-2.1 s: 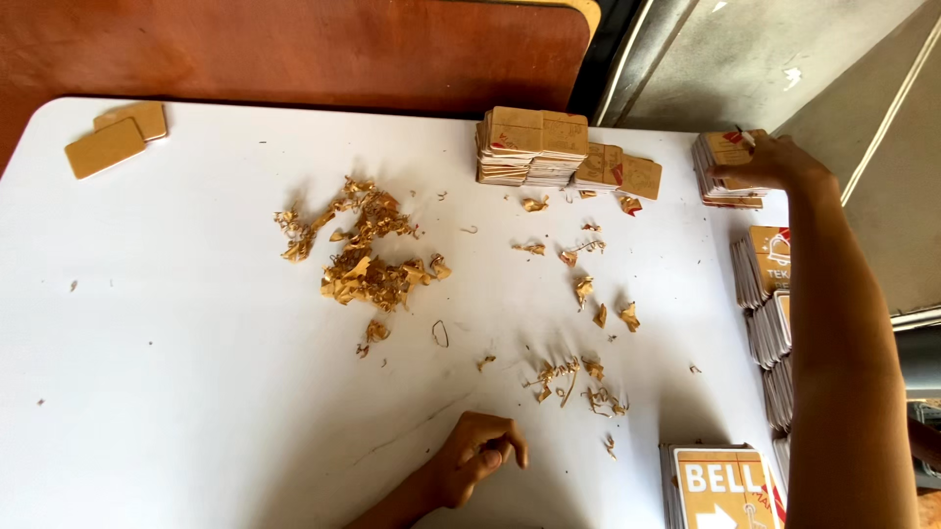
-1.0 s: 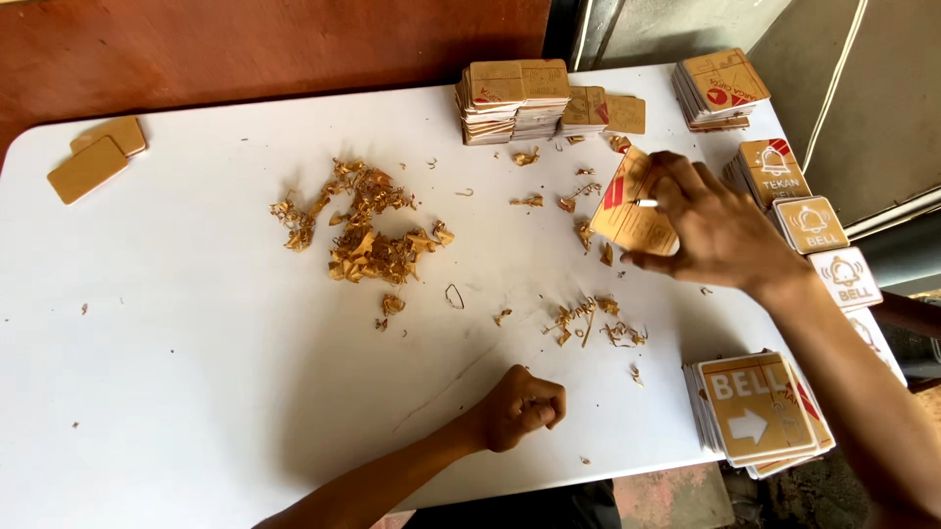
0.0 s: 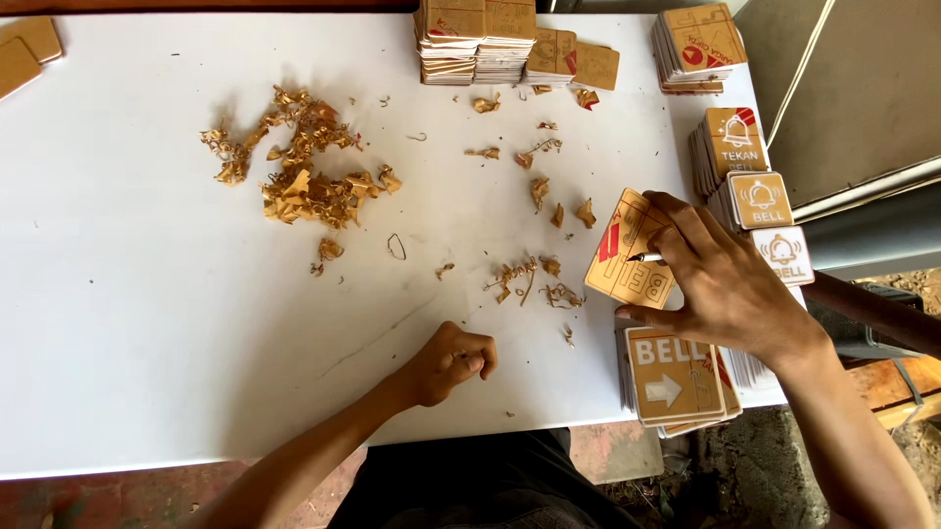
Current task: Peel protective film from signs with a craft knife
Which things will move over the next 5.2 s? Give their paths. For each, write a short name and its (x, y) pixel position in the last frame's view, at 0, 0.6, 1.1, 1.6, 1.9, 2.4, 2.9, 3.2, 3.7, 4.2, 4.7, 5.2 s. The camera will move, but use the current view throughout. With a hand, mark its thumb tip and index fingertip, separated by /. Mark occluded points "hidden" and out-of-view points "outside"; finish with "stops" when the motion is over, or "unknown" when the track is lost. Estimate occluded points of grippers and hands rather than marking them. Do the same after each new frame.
square BELL arrow sign with brown film: (634, 253) (565, 222) (523, 189) (497, 194) (516, 222) (510, 177) (495, 204) (494, 193) (487, 191) stops
craft knife: (648, 257) (600, 210) (591, 170) (558, 185) (575, 186) (566, 193) (544, 210) (523, 220) (522, 215) (515, 218) (514, 221) hidden
left hand: (482, 361)/(478, 379) (514, 268)/(551, 230) (463, 148)/(538, 122) (448, 150)/(518, 148) (476, 178)/(550, 195) (437, 168)/(511, 151) (439, 161)/(496, 146) (438, 159)/(504, 138) (434, 156)/(496, 136) (432, 155)/(499, 138) (428, 158)/(496, 136) (424, 162)/(490, 139)
right hand: (617, 320)/(641, 228) (554, 273)/(601, 214) (575, 200)/(592, 187) (540, 203)/(543, 175) (548, 202)/(551, 191) (536, 210)/(539, 180) (533, 213)/(521, 192) (531, 226)/(503, 211) (533, 224)/(507, 213) (531, 225)/(506, 214) (531, 234)/(507, 223) (521, 232)/(496, 219)

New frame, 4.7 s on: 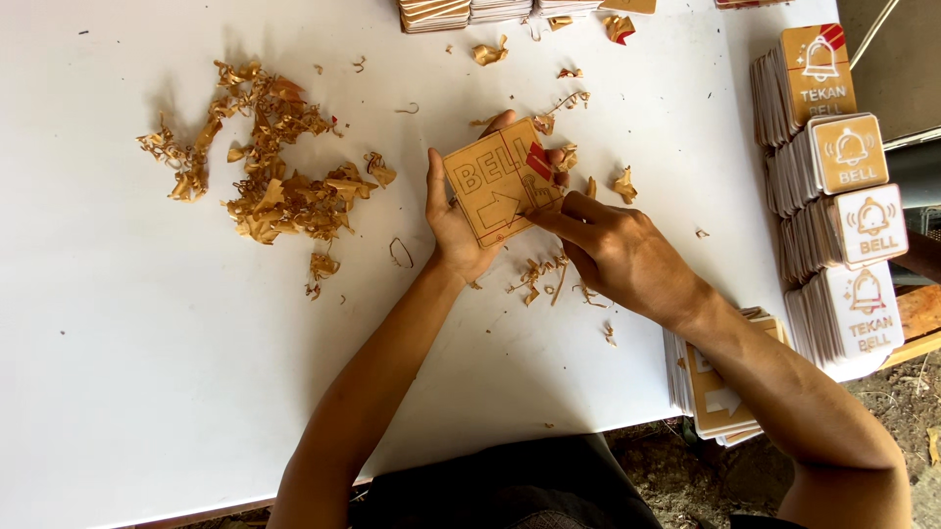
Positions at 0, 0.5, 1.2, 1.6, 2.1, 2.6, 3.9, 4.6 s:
square BELL arrow sign with brown film: (503, 182) (499, 178) (504, 184) (503, 184) (501, 186) (503, 186) (524, 200) (489, 180)
craft knife: (541, 219) hidden hidden hidden hidden (558, 258) hidden (597, 167)
left hand: (424, 147)/(508, 105) (420, 151)/(500, 110) (430, 159)/(511, 130) (424, 166)/(504, 131) (426, 160)/(490, 119) (424, 147)/(487, 115) (457, 182)/(512, 148) (410, 173)/(466, 115)
right hand: (563, 234)/(532, 222) (551, 233)/(518, 220) (548, 234)/(520, 218) (539, 236)/(515, 225) (551, 233)/(515, 224) (569, 272)/(520, 234) (535, 236)/(507, 220) (603, 184)/(580, 145)

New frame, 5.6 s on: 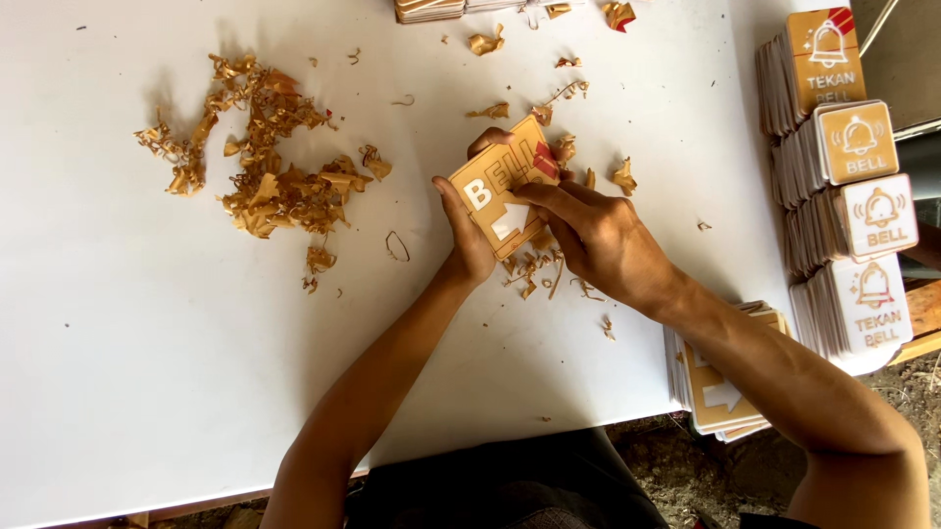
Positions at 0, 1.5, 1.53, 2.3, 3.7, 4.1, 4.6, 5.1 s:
craft knife: hidden (556, 227) (548, 240) (576, 224) hidden hidden hidden (539, 191)
left hand: (427, 182)/(511, 137) (414, 169)/(495, 118) (413, 168)/(495, 117) (419, 170)/(516, 123) (429, 169)/(508, 125) (424, 175)/(511, 130) (427, 181)/(512, 131) (424, 182)/(514, 137)
right hand: (546, 209)/(515, 194) (564, 229)/(520, 204) (564, 238)/(518, 211) (555, 255)/(527, 226) (561, 205)/(525, 185) (562, 211)/(524, 187) (559, 211)/(523, 187) (552, 213)/(525, 176)

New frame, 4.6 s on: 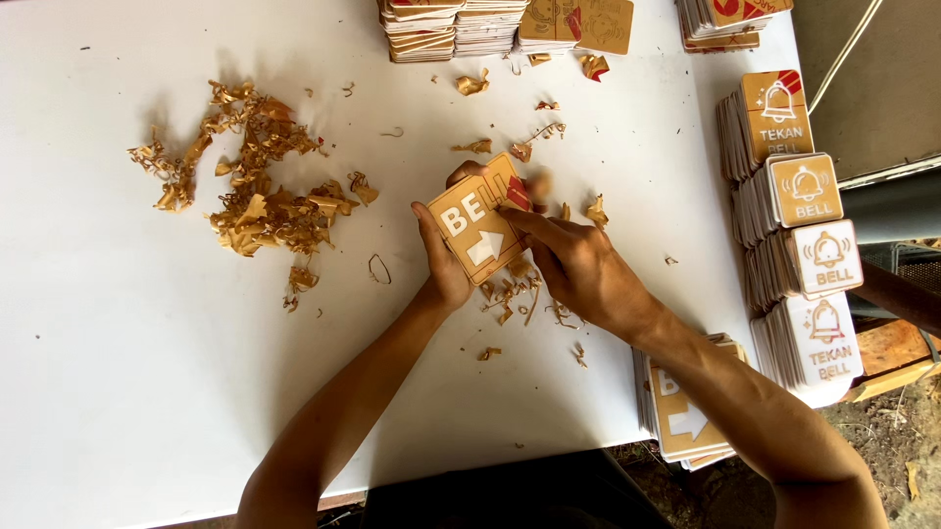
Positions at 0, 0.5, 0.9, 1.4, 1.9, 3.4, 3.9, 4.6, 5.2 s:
square BELL arrow sign with brown film: (484, 217) (485, 221) (496, 232) (513, 249) (472, 209) (486, 219) (457, 202) stops
craft knife: hidden (516, 222) (537, 226) (535, 218) (532, 234) hidden (552, 358) hidden hidden
left hand: (410, 209)/(491, 167) (407, 210)/(492, 172) (421, 220)/(502, 188) (453, 230)/(537, 196) (395, 196)/(465, 148) (412, 213)/(484, 163) (379, 203)/(439, 147) stops
right hand: (534, 242)/(501, 218) (528, 243)/(503, 208) (528, 239)/(520, 206) (529, 224)/(529, 216) (537, 253)/(516, 226) (542, 221)/(509, 184) (557, 311)/(514, 301) (549, 233)/(516, 222) (549, 239)/(514, 226)

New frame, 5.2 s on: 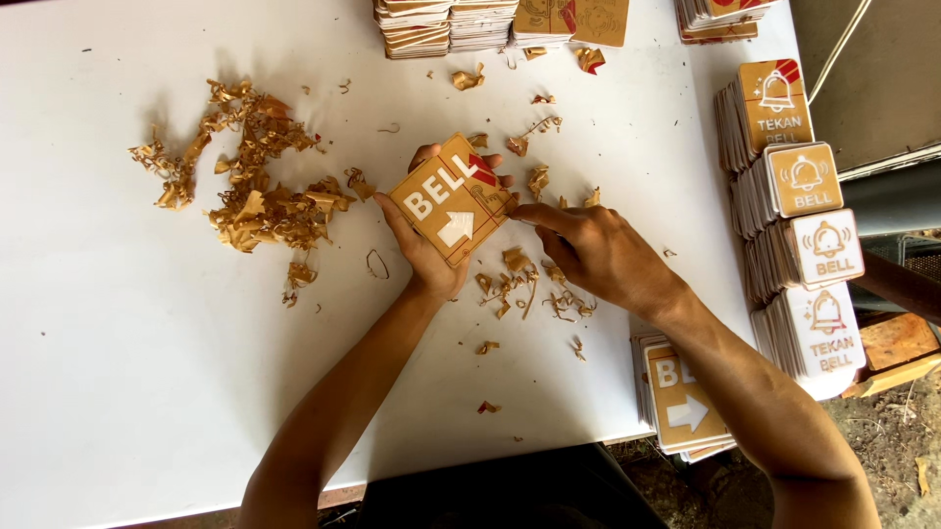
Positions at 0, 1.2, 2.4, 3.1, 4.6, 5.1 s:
square BELL arrow sign with brown film: (450, 198) (451, 199) (447, 198) (468, 211) stops
left hand: (372, 196)/(433, 146) (370, 197)/(431, 150) (373, 203)/(430, 150) (400, 208)/(439, 150) (396, 187)/(455, 145) (397, 184)/(443, 146)
right hand: (544, 231)/(509, 219) (548, 227)/(513, 201) (545, 232)/(507, 211) (532, 238)/(515, 191) (538, 225)/(501, 207) (547, 229)/(504, 212)

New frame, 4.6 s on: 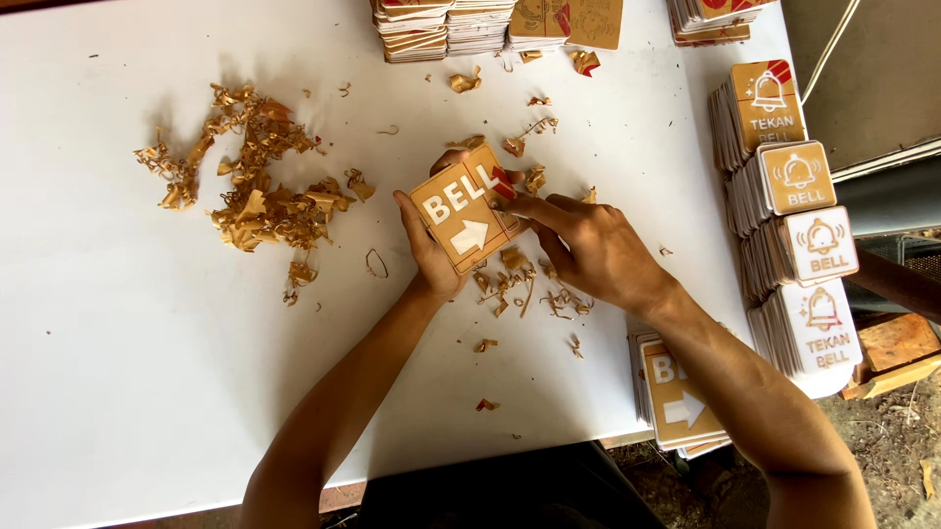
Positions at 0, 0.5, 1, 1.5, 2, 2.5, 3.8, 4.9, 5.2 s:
square BELL arrow sign with brown film: (469, 207) (470, 210) (468, 211) (472, 211) (466, 197) (501, 228) (505, 237) (455, 189) (462, 200)
left hand: (396, 186)/(454, 145) (397, 184)/(443, 146) (399, 187)/(447, 147) (402, 190)/(467, 147) (387, 196)/(447, 151) (440, 180)/(514, 172) (459, 188)/(525, 187) (385, 163)/(444, 122) (399, 165)/(466, 123)
right hand: (535, 223)/(499, 205) (544, 227)/(502, 210) (536, 231)/(495, 212) (537, 229)/(495, 204) (530, 277)/(476, 258) (515, 245)/(476, 233) (512, 259)/(468, 248) (617, 232)/(570, 213) (680, 229)/(634, 200)

